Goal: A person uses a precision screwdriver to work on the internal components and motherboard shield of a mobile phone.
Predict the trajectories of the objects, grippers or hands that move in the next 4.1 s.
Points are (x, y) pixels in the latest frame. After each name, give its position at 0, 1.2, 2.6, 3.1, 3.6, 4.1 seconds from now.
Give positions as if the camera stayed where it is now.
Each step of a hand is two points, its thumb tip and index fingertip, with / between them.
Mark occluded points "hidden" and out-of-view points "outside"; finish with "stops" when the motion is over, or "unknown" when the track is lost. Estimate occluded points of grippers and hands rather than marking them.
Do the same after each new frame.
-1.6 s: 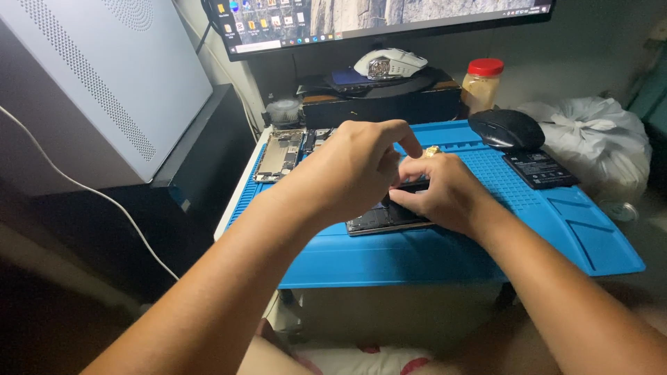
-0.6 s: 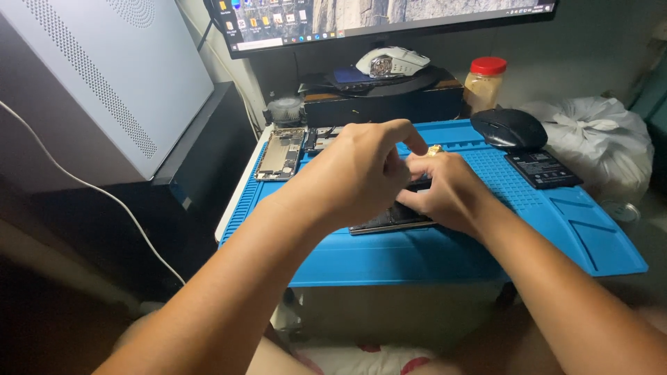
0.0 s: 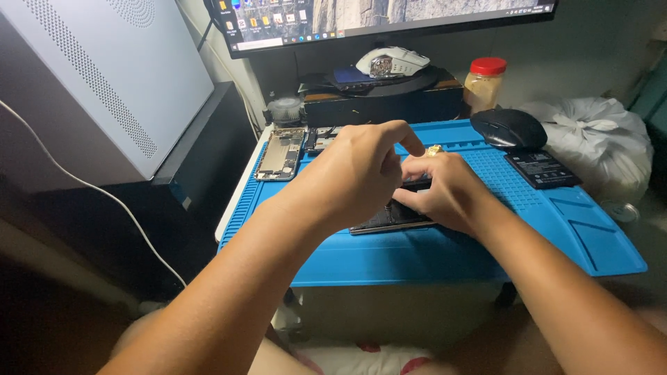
left hand: (393, 160)/(416, 149) (392, 162)/(420, 153) (303, 170)/(319, 158) stops
right hand: (390, 193)/(399, 194) (394, 193)/(396, 194) (396, 182)/(391, 185) (407, 172)/(404, 179) stops

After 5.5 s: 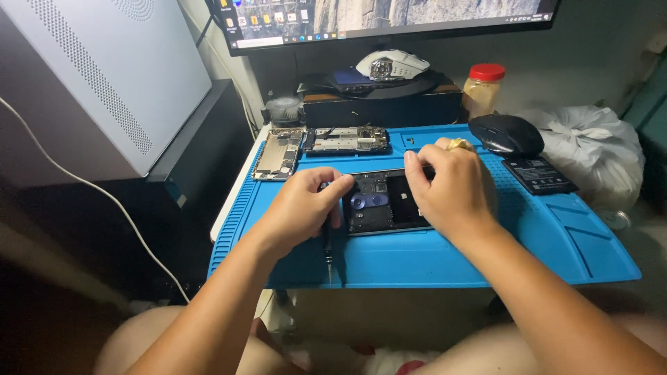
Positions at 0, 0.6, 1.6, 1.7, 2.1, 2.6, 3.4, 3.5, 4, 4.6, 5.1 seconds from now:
black precision screwdriver: (327, 233) (324, 228) (321, 192) (321, 186) (303, 167) (255, 181) (256, 180) (258, 180) (293, 169) (314, 173) (316, 174)
black phone with back cover removed: (401, 200) (386, 167) (441, 202) (437, 207) (419, 213) stops
left hand: (352, 179)/(351, 200) (322, 163)/(333, 177) (306, 153)/(317, 157) (305, 152)/(312, 154) (299, 162)/(288, 148) (242, 178)/(218, 164) (246, 176)/(225, 160) (245, 177)/(224, 161) (270, 161)/(265, 148) (293, 161)/(295, 149) (297, 163)/(298, 150)
right hand: (408, 155)/(421, 177) (420, 162)/(431, 125) (397, 164)/(405, 161) (391, 175)/(394, 170) (366, 221)/(380, 176) (380, 229)/(381, 183) (363, 186)/(366, 179) (367, 184)/(366, 179) (363, 190)/(362, 177) (362, 196)/(362, 185) (366, 191)/(365, 188)

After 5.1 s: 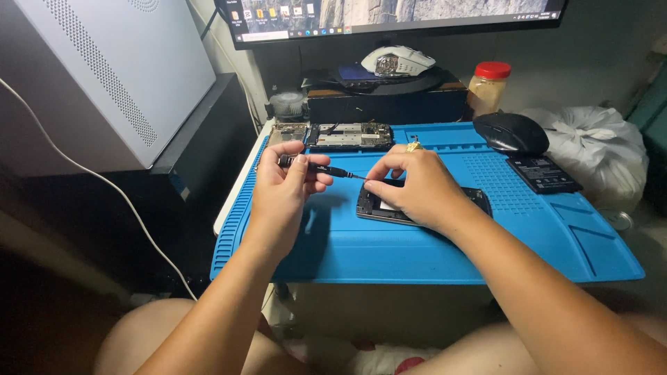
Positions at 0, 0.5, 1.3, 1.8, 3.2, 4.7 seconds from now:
black precision screwdriver: (320, 169) (320, 170) (318, 168) (320, 170) (344, 153) (364, 156)
left hand: (301, 157)/(302, 144) (301, 157)/(303, 145) (298, 157)/(299, 144) (300, 156)/(301, 146) (337, 129)/(340, 112) (381, 119)/(383, 131)
right hand: (370, 187)/(369, 184) (368, 188)/(372, 185) (367, 182)/(372, 182) (368, 184)/(370, 183) (387, 182)/(374, 171) (389, 179)/(378, 171)

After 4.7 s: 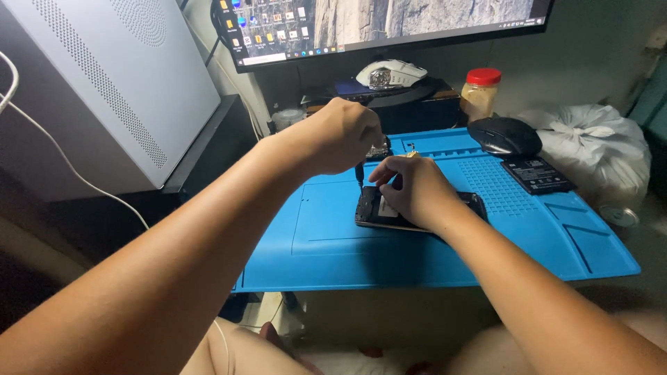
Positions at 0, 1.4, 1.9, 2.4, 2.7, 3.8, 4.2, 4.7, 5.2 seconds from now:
black precision screwdriver: (360, 167) (360, 172) (360, 173) (304, 164) (263, 185) (314, 177) (323, 177) (325, 174) (329, 171)
left hand: (373, 131)/(376, 142) (368, 136)/(379, 145) (365, 139)/(383, 142) (288, 145)/(306, 132) (241, 168)/(255, 158) (286, 155)/(298, 145) (300, 154)/(313, 143) (303, 149)/(315, 141) (312, 143)/(321, 138)
right hand: (385, 187)/(374, 180) (385, 186)/(375, 183) (385, 187)/(375, 185) (384, 188)/(374, 186) (383, 188)/(370, 186) (365, 195)/(360, 191) (366, 193)/(363, 191) (368, 196)/(367, 193) (365, 197)/(370, 193)

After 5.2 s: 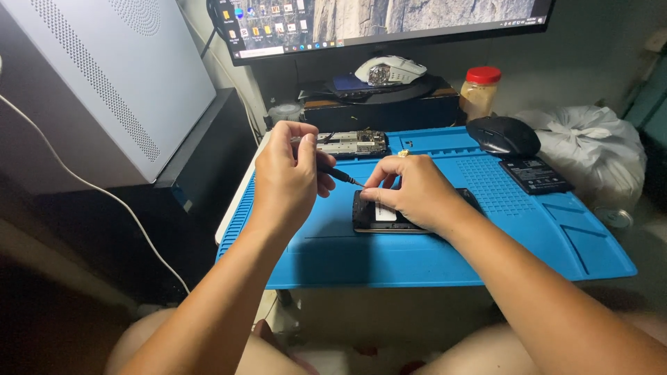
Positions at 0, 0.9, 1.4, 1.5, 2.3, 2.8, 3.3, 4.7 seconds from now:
black precision screwdriver: (326, 169) (332, 175) (338, 179) (340, 180) (351, 185) (353, 187) (351, 189) (276, 187)
left hand: (309, 139)/(318, 134) (320, 132)/(335, 124) (330, 137)/(345, 128) (338, 137)/(351, 130) (353, 141)/(373, 141) (351, 142)/(371, 140) (352, 147)/(373, 143) (260, 172)/(271, 160)
right hand: (363, 195)/(367, 191) (378, 191)/(365, 190) (379, 192)/(366, 190) (378, 191)/(367, 190) stops

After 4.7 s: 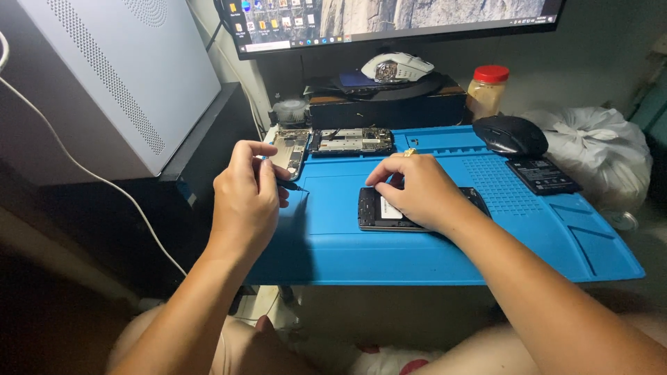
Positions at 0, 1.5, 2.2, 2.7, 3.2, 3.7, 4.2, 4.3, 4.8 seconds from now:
black precision screwdriver: (281, 182) (330, 171) (330, 170) (330, 169) (336, 160) (348, 165) (361, 168) (363, 169) (334, 156)
left hand: (266, 167)/(277, 155) (310, 153)/(323, 136) (305, 151)/(318, 135) (308, 151)/(320, 136) (317, 133)/(328, 121) (338, 127)/(351, 115) (358, 126)/(370, 114) (363, 125)/(376, 113) (313, 117)/(322, 110)
right hand: (380, 185)/(369, 184) (371, 192)/(372, 188) (371, 193)/(374, 186) (370, 191)/(373, 186) (368, 196)/(368, 180) (384, 190)/(371, 172) (385, 189)/(372, 175) (384, 188)/(372, 175) (375, 195)/(368, 181)

